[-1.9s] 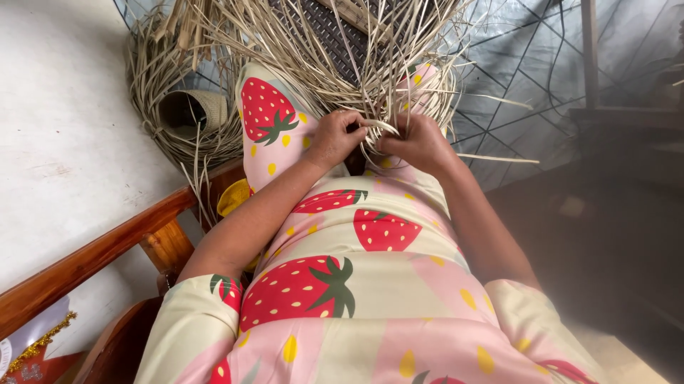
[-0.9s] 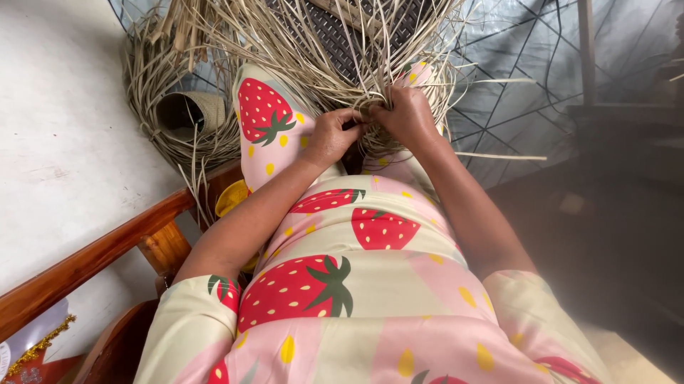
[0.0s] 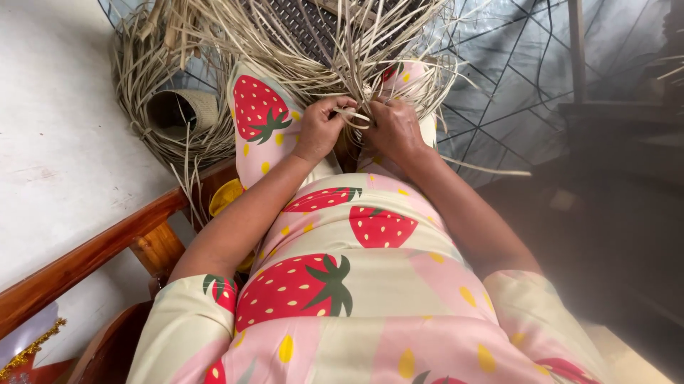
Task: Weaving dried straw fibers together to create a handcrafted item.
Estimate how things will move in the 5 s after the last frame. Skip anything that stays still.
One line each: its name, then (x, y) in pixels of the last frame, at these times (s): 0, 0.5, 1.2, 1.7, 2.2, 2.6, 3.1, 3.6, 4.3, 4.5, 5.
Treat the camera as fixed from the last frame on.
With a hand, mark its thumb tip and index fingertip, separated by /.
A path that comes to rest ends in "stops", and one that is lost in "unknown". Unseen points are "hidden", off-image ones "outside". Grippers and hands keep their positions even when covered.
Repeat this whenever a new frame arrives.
left hand: (355, 112)/(357, 105) (364, 114)/(362, 108) (367, 119)/(366, 116) (364, 121)/(366, 120) (367, 120)/(366, 117) (366, 122)/(366, 118) (367, 121)/(365, 120) (367, 111)/(358, 123) (364, 123)/(367, 119) (366, 122)/(367, 116) (365, 114)/(365, 111)
right hand: (361, 127)/(374, 117) (368, 125)/(379, 119) (367, 114)/(370, 115) (376, 104)/(383, 101) (373, 104)/(387, 104) (365, 113)/(377, 110) (370, 131)/(377, 122) (373, 128)/(394, 129) (381, 109)/(380, 97) (374, 109)/(381, 100) (372, 152)/(397, 144)

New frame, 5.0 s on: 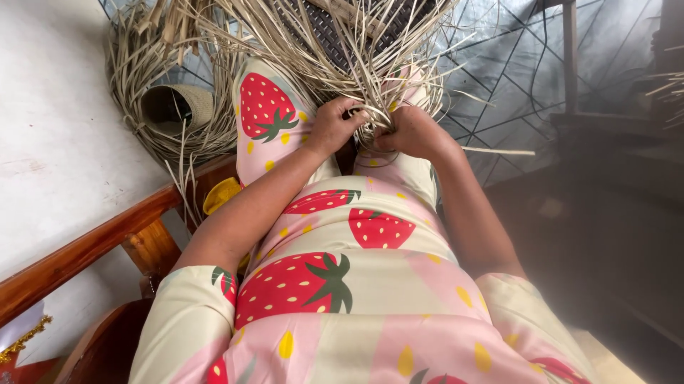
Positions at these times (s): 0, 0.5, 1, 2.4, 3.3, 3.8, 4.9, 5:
right hand: (370, 151)/(394, 144) (373, 133)/(392, 128) (373, 123)/(385, 136) (386, 107)/(394, 99) (369, 138)/(376, 134) (371, 110)/(383, 104) (379, 121)/(386, 117) (379, 123)/(385, 111)

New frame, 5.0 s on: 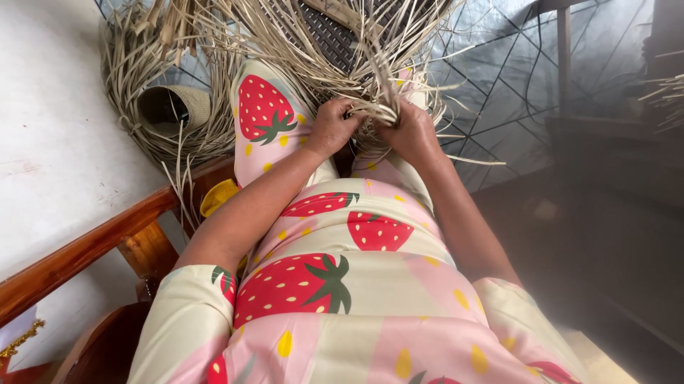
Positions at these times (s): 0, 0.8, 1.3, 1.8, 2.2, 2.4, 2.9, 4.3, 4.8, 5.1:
left hand: (363, 107)/(365, 109) (365, 112)/(364, 109) (364, 109)/(367, 103) (367, 105)/(351, 123) (371, 112)/(362, 123) (368, 105)/(356, 128) (362, 111)/(358, 113) (357, 106)/(363, 103) (361, 109)/(362, 106) (360, 108)/(360, 110)
right hand: (378, 125)/(384, 113) (373, 124)/(382, 123) (374, 121)/(380, 126) (377, 107)/(377, 106) (381, 103)/(378, 102) (376, 115)/(380, 106) (382, 99)/(381, 94) (367, 113)/(380, 104) (376, 113)/(383, 107) (367, 122)/(378, 120)

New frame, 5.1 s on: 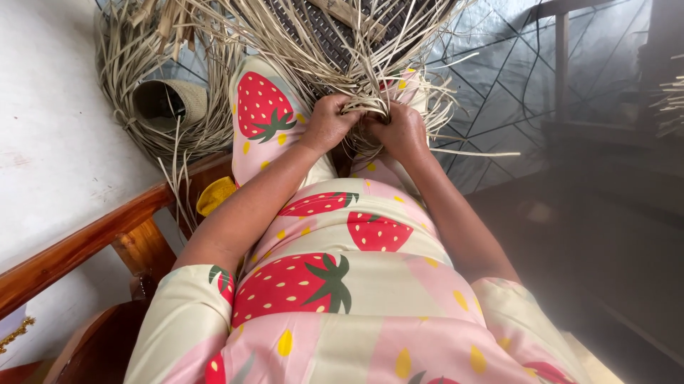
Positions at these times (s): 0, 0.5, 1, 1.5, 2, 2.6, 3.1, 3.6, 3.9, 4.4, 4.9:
partly woven straw piece with long loose strands: (367, 111) (364, 110) (362, 107) (364, 110) (364, 103) (352, 98) (347, 102) (344, 99) (354, 96) (360, 99) (359, 96)
left hand: (361, 109)/(361, 111) (367, 107)/(360, 121) (363, 112)/(368, 115) (361, 111)/(360, 117) (355, 109)/(353, 110) (350, 96)/(338, 97) outside outside (355, 105)/(326, 109) (368, 91)/(342, 104) (364, 98)/(347, 105)
right hand: (367, 123)/(378, 121) (375, 117)/(383, 111) (372, 108)/(382, 100) (380, 116)/(376, 112) (430, 102)/(414, 92) (343, 149)/(354, 137) (347, 141)/(357, 131) (348, 138)/(358, 131) (347, 131)/(360, 127) (404, 131)/(415, 143) (360, 116)/(358, 104)

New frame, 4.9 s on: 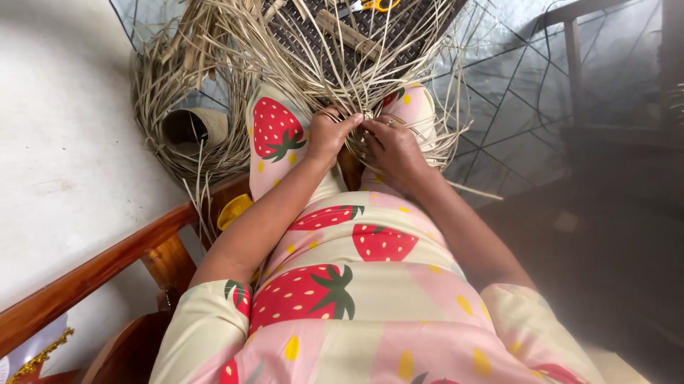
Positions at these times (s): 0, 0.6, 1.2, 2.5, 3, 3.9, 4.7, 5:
partly woven straw piece with long loose strands: (361, 117) (360, 118) (360, 119) (364, 118) (366, 120) (365, 128) (371, 126) (373, 125)
left hand: (366, 119)/(350, 126) (362, 112)/(356, 117) (362, 121)/(358, 119) (361, 117)/(367, 95) (369, 122)/(368, 98) (371, 128)/(373, 124) (367, 127)/(377, 104) (369, 128)/(379, 111)
right hand: (363, 136)/(360, 125) (369, 112)/(364, 104) (370, 128)/(375, 121) (454, 111)/(456, 107) (384, 114)/(381, 109) outside (381, 125)/(381, 126) (386, 117)/(388, 119)

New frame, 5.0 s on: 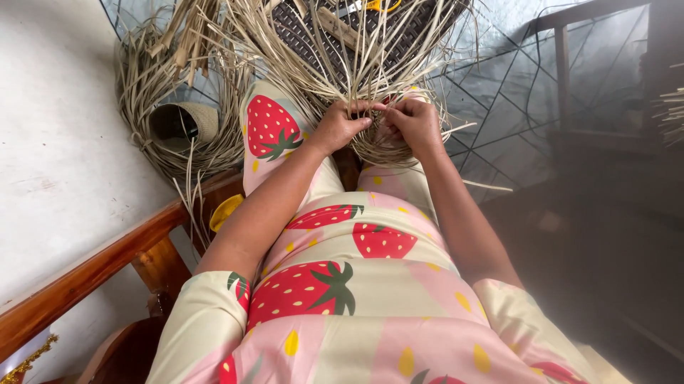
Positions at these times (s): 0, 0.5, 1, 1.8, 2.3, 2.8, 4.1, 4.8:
partly woven straw piece with long loose strands: (373, 122) (373, 119) (372, 124) (362, 121) (366, 116) (363, 119) (357, 121) (353, 118)
left hand: (370, 124)/(380, 107) (370, 116)/(379, 101) (373, 117)/(371, 101) (347, 138)/(345, 136) (361, 99)/(360, 103) (168, 9)/(172, 39) (270, 125)/(277, 109) (187, 126)/(182, 116)
right hand: (386, 113)/(388, 116) (387, 111)/(391, 108) (303, 183)/(285, 180) (369, 110)/(372, 111) (364, 113)/(367, 113) (368, 119)/(367, 117) (361, 118)/(358, 113) (361, 119)/(355, 113)

